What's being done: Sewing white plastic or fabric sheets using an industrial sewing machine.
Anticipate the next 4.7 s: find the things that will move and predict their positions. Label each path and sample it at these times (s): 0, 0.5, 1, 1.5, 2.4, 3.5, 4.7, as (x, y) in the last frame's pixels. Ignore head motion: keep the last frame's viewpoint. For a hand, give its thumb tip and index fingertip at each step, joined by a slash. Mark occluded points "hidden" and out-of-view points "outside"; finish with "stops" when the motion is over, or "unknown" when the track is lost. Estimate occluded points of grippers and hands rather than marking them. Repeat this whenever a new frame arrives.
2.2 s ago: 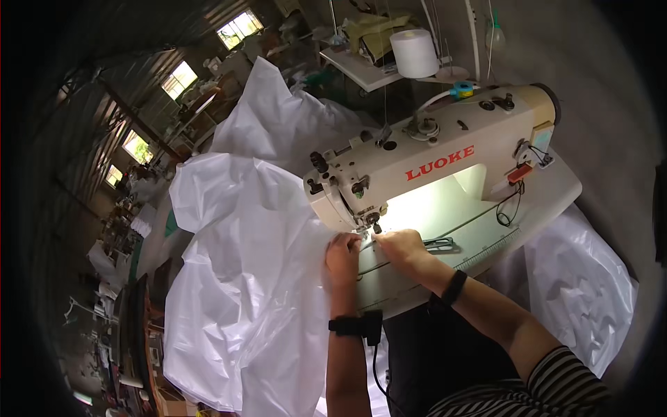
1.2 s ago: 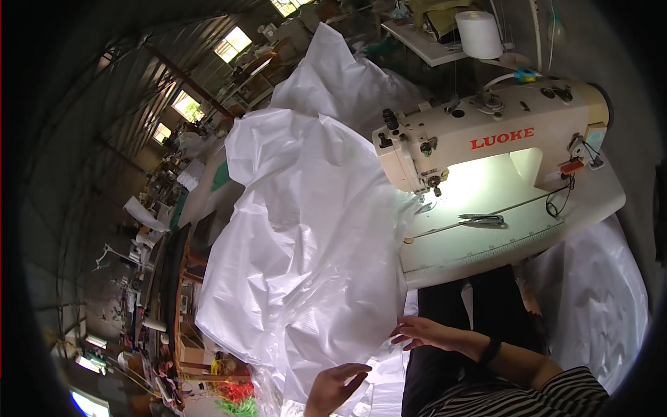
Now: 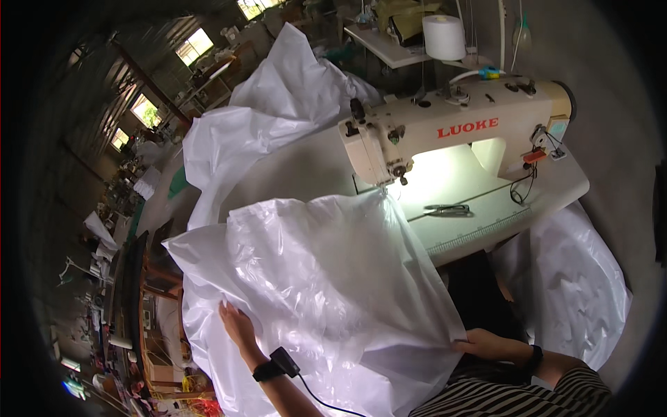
white plastic sack with clear liner: (318, 297) (317, 303) (316, 294) (325, 295) (324, 299) (307, 288) (320, 299)
left hand: (236, 310)/(222, 297) (372, 324)/(366, 319) (371, 329)/(345, 322) (422, 331)/(418, 332) (379, 276)/(381, 258) (329, 224)/(318, 206) (298, 352)/(298, 348)
right hand: (450, 348)/(448, 345) (446, 338)/(449, 340) (444, 336)/(444, 333) (444, 320)/(440, 307) (434, 288)/(434, 262) (399, 242)/(395, 221) (457, 360)/(450, 360)

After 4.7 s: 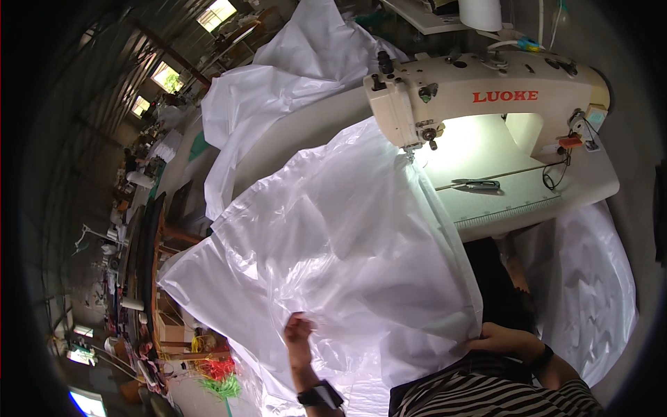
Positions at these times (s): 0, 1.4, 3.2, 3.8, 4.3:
white plastic sack with clear liner: (333, 266) (330, 259) (332, 254) (331, 252) (319, 236)
left hand: (306, 319)/(306, 315) (378, 291)/(375, 280) (429, 226)/(427, 202) (420, 264)/(432, 249) (362, 215)/(357, 190)
right hand: (466, 348)/(459, 346) (457, 349)/(451, 346) (460, 296)/(461, 271) (461, 300)/(456, 274) (428, 256)/(425, 230)

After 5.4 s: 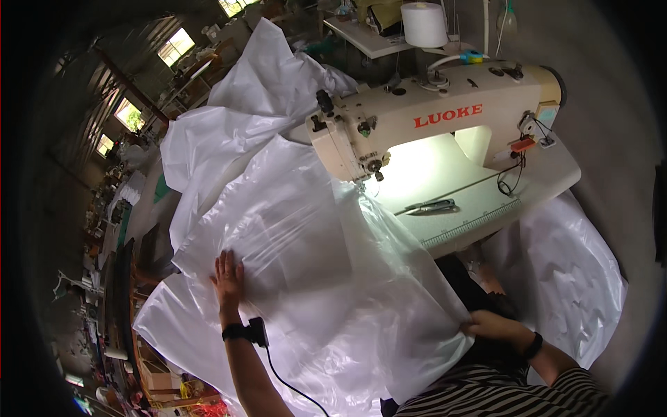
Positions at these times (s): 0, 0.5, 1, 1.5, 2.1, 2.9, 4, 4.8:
white plastic sack with clear liner: (302, 276) (310, 278) (311, 280) (298, 280) (284, 270) (284, 265) (286, 276) (286, 274)
left hand: (240, 266)/(229, 253) (408, 339)/(407, 321) (447, 337)/(445, 334) (331, 335)/(301, 329) (248, 328)/(238, 319) (280, 325)/(270, 319) (384, 339)/(384, 341) (376, 348)/(372, 337)
right hand: (457, 333)/(455, 332) (450, 323)/(449, 321) (450, 317)/(444, 300) (447, 313)/(435, 288) (407, 309)/(394, 285) (409, 310)/(401, 292) (453, 325)/(450, 315) (442, 319)/(433, 291)

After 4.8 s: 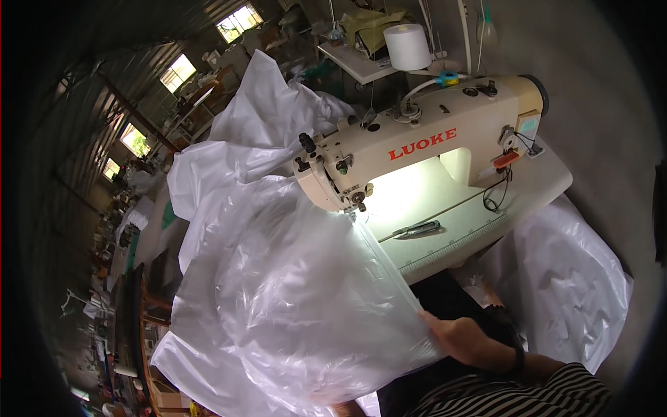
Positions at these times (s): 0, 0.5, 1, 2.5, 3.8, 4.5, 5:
white plastic sack with clear liner: (287, 297) (264, 299) (263, 289) (268, 288) (265, 293) (264, 288) (258, 286)
left hand: (376, 364)/(372, 355) (213, 335)/(196, 329) (273, 348)/(253, 331) (422, 352)/(423, 347) (329, 298)/(323, 282) (376, 281)/(374, 268) (332, 269)/(318, 247)
right hand: (434, 335)/(423, 309) (391, 294)/(382, 270) (379, 263)/(374, 245) (398, 280)/(398, 258) (397, 277)/(387, 252) (389, 278)/(386, 254) (379, 277)/(373, 258)

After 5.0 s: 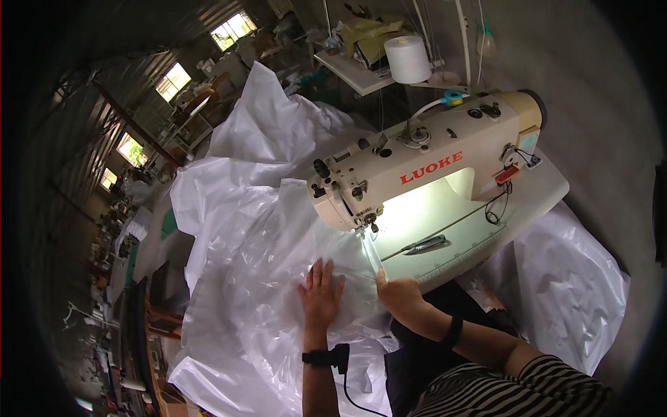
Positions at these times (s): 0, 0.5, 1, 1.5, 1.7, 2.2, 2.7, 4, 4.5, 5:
left hand: (342, 283)/(327, 262) (349, 267)/(341, 250) (368, 285)/(366, 273) (390, 293)/(385, 271) (393, 300)/(385, 277) (351, 307)/(339, 283) (365, 272)/(362, 274) (382, 275)/(379, 265) (364, 274)/(369, 265) (367, 277)/(367, 264)
right hand: (388, 288)/(381, 271) (388, 265)/(383, 250) (390, 262)/(386, 256) (392, 265)/(392, 263) (396, 271)/(390, 265) (398, 270)/(387, 266) (395, 277)/(389, 266) (395, 264)/(385, 261) (385, 268)/(385, 265) (378, 260)/(384, 259)

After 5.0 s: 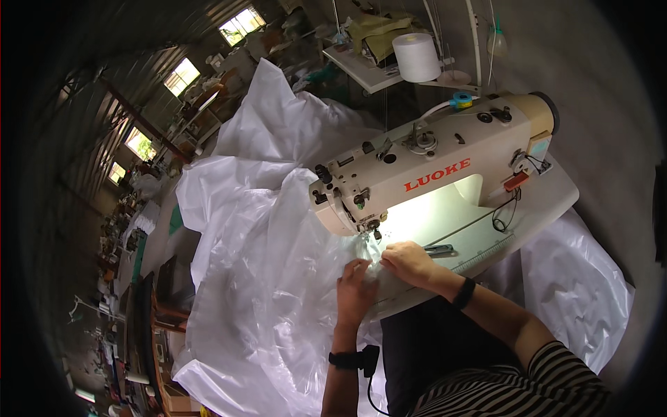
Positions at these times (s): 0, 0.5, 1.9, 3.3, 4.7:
white plastic sack with clear liner: (273, 299) (272, 297) (272, 295) (271, 294) (275, 316)
left hand: (370, 281)/(371, 268) (376, 272)/(376, 259) (370, 266)/(368, 261) (354, 250)/(361, 241) (260, 362)/(258, 356)
right hand: (382, 264)/(388, 263) (382, 264)/(387, 264) (392, 268)/(386, 263) (385, 244)/(385, 244) (339, 347)/(329, 345)

